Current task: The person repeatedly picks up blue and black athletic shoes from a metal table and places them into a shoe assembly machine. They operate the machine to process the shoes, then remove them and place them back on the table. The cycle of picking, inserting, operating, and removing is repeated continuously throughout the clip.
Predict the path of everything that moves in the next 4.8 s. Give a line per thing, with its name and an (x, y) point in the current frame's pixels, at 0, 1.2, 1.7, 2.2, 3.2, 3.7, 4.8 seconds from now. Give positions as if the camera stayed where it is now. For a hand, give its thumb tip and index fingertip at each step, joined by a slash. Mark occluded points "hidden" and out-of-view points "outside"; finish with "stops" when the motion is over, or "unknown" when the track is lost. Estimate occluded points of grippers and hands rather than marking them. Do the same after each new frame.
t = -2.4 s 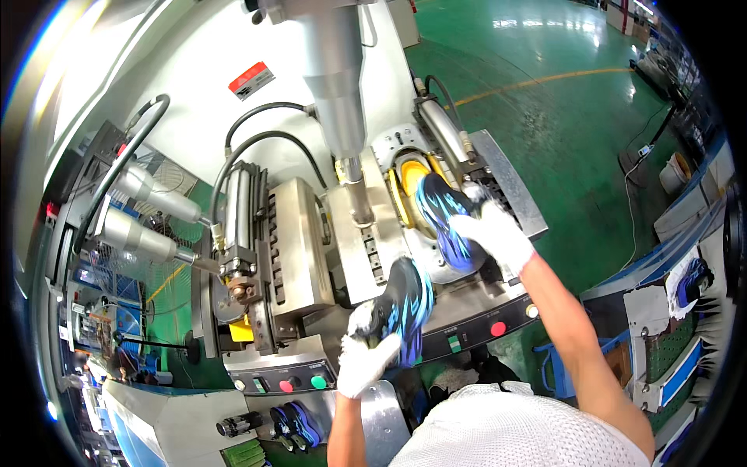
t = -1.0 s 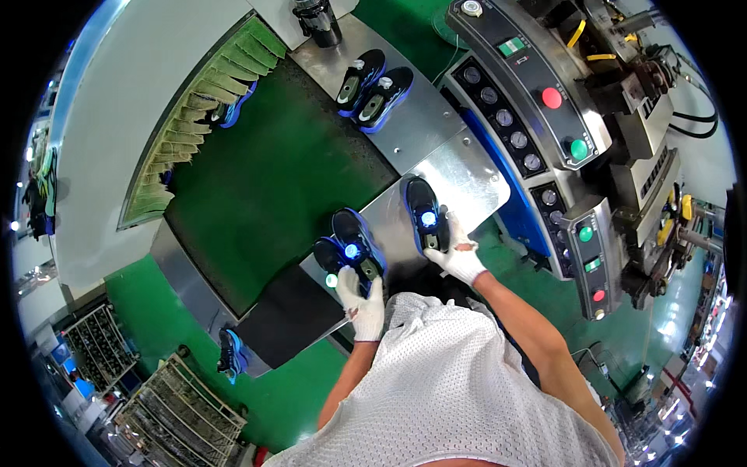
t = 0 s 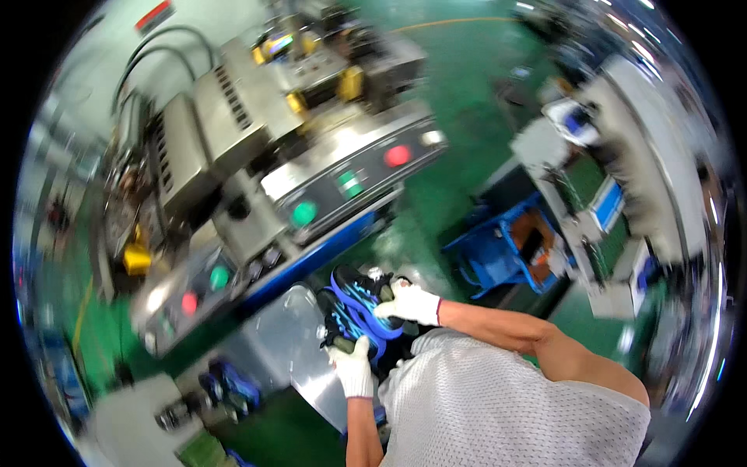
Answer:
black and blue athletic shoe: (368, 299) (626, 219) (626, 216) (626, 216) hidden hidden hidden
black and blue athletic shoe: (343, 322) (603, 167) (603, 165) (603, 165) hidden hidden hidden
black and blue athletic shoe: hidden (571, 120) (571, 119) (588, 165) hidden hidden hidden
black and blue athletic shoe: (578, 119) (578, 119) (662, 251) (648, 253) hidden hidden hidden
black and blue athletic shoe: (240, 458) (240, 458) (240, 458) (240, 458) (240, 458) (240, 458) (250, 446)
left hand: (363, 339)/(333, 338) (604, 184)/(600, 159) (572, 134)/(566, 101) (589, 178)/(584, 150) (571, 215)/(570, 211) (509, 202)/(507, 195) (260, 449)/(253, 458)
right hand: (375, 313)/(392, 293) (634, 217)/(645, 226) (639, 278)/(650, 287) (634, 274)/(638, 286) (623, 156)/(606, 129) (505, 228)/(452, 209) (469, 249)/(459, 240)

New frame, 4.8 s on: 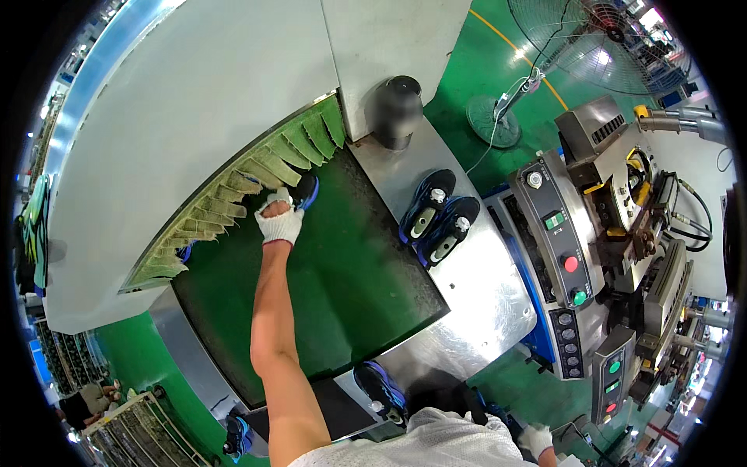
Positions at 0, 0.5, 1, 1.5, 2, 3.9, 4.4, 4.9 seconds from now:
black and blue athletic shoe: (299, 193) (534, 368) (705, 363) (696, 343) (720, 260) hidden hidden hidden
black and blue athletic shoe: hidden (633, 183) (633, 183) (618, 173) (610, 231) (411, 371) stops
black and blue athletic shoe: (184, 251) (184, 251) hidden hidden hidden (191, 248) (237, 268) (453, 391)
left hand: (301, 213)/(283, 198) (454, 358)/(450, 334) (641, 237)/(646, 207) (621, 177)/(619, 156) (599, 246)/(600, 213) (200, 251)/(183, 242) (225, 266)/(223, 265) (418, 344)/(422, 336)
right hand: (520, 441)/(524, 432) (505, 360)/(491, 353) (642, 380)/(640, 336) (654, 374)/(641, 347) (663, 237)/(659, 230) (563, 361)/(581, 339) (534, 393)/(550, 381) (444, 408)/(466, 367)

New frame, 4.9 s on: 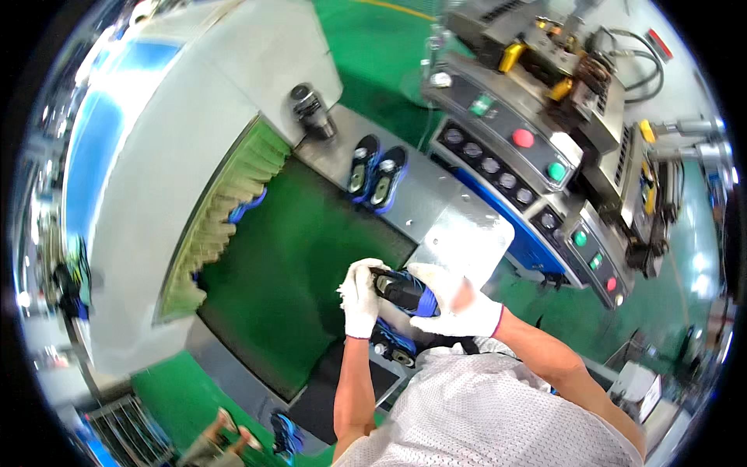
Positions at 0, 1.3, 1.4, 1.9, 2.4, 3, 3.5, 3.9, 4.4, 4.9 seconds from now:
black and blue athletic shoe: hidden (634, 185) (633, 184) (660, 200) (484, 254) (455, 243) stops
black and blue athletic shoe: (397, 334) (397, 334) (397, 334) (397, 334) (397, 334) (397, 334) (413, 304) (413, 304) (422, 295) (437, 268)
black and blue athletic shoe: (404, 292) (651, 313) (654, 314) (660, 236) (631, 185) hidden hidden hidden hidden hidden
left hand: (376, 272)/(377, 265) (635, 187)/(634, 161) (633, 185)/(635, 167) (652, 197)/(657, 183) (485, 253)/(478, 238) (472, 263)/(448, 247) (423, 322)/(410, 304) (400, 311)/(401, 299) (411, 300)/(401, 285) (440, 276)/(428, 255)
right hand: (416, 319)/(415, 271) (656, 325)/(644, 311) (656, 325)/(649, 312) (659, 244)/(656, 242) (625, 179)/(626, 185) (568, 242)/(574, 212) (506, 279)/(511, 244) (539, 298)/(548, 281) (541, 335)/(547, 326) (547, 312)/(553, 300)

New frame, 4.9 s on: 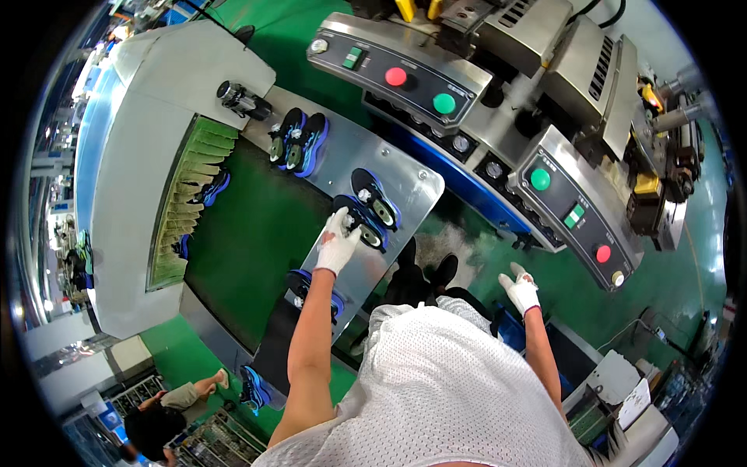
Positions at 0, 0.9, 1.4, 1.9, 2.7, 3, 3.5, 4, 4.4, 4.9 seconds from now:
black and blue athletic shoe: (376, 198) (375, 192) (377, 194) (376, 203) (320, 277) stops
black and blue athletic shoe: (315, 293) (311, 198) (346, 147) (341, 149) stops
black and blue athletic shoe: (360, 223) (367, 224) (367, 224) (358, 225) (310, 300) stops
black and blue athletic shoe: (212, 187) (212, 187) (212, 187) (212, 187) (212, 187) (226, 183) (274, 224) (378, 180) (572, 101) (577, 120)
left hand: (358, 230)/(346, 210) (317, 223)/(302, 207) (348, 176)/(331, 162) (384, 239)/(350, 231) (261, 244)/(248, 232) (227, 189)/(215, 174) (277, 224)/(266, 221) (356, 162)/(360, 119) (451, 13)/outside (463, 3)/outside
right hand: (502, 278)/(514, 264) (375, 204)/(385, 182) (376, 208)/(394, 185) (374, 216)/(390, 196) (409, 244)/(420, 224) (502, 299)/(519, 289) (418, 272)/(435, 261) (392, 187)/(377, 174) (595, 135)/(547, 102) (587, 138)/(564, 122)

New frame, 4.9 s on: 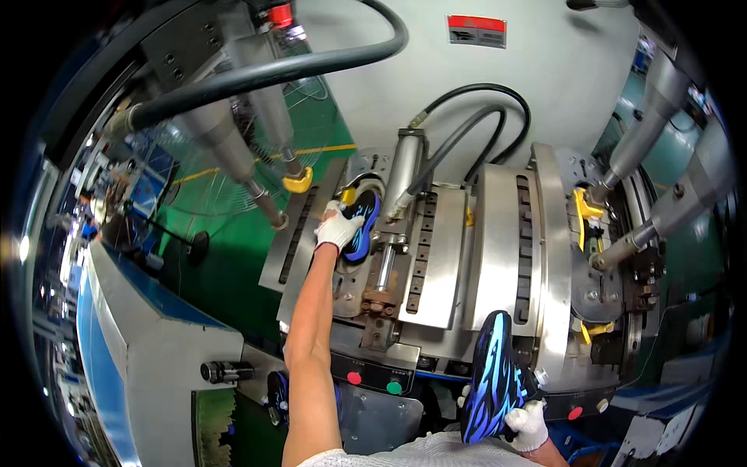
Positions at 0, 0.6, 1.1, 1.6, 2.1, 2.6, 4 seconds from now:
black and blue athletic shoe: (360, 225) (346, 420) (369, 418) (357, 409) (348, 400) (325, 416) (330, 418)
black and blue athletic shoe: (498, 377) (338, 238) (391, 203) (386, 192) (338, 234) (338, 234) hidden
left hand: (361, 220)/(338, 207) (346, 434)/(326, 420) (381, 432)/(361, 427) (367, 419)/(350, 413) (361, 410)/(341, 404) (334, 422)/(325, 416) outside
right hand: (503, 413)/(489, 373) (331, 231)/(336, 222) (381, 203)/(390, 200) (364, 192)/(368, 186) (374, 390)/(362, 355) (415, 383)/(395, 353) outside

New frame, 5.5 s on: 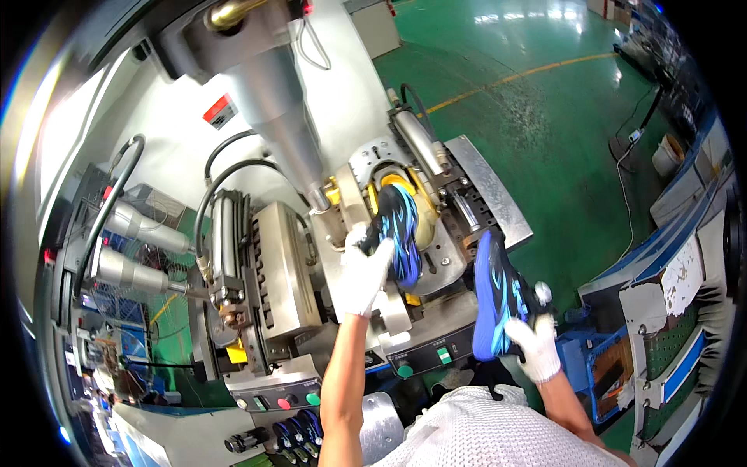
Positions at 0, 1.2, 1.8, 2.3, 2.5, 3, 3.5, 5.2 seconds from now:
black and blue athletic shoe: (328, 440) (328, 440) (332, 432) (359, 424) (364, 425) (364, 433) (374, 437) (683, 328)
black and blue athletic shoe: (397, 231) (370, 419) (375, 412) (378, 418) (385, 416) (385, 417) (385, 420) (679, 394)
black and blue athletic shoe: (502, 294) (386, 219) hidden hidden hidden hidden hidden hidden
left hand: (389, 244)/(373, 235) (385, 424)/(362, 424) (350, 442)/(327, 436) (373, 430)/(353, 431) (382, 431)/(362, 429) (375, 440)/(364, 429) (358, 426)/(361, 420) (676, 344)/(681, 318)
right hand: (507, 329)/(514, 306) (407, 364)/(402, 348) (380, 433)/(388, 409) (375, 433)/(387, 419) (385, 434)/(396, 417) (384, 436)/(398, 409) (381, 431)/(394, 424) (672, 398)/(676, 402)

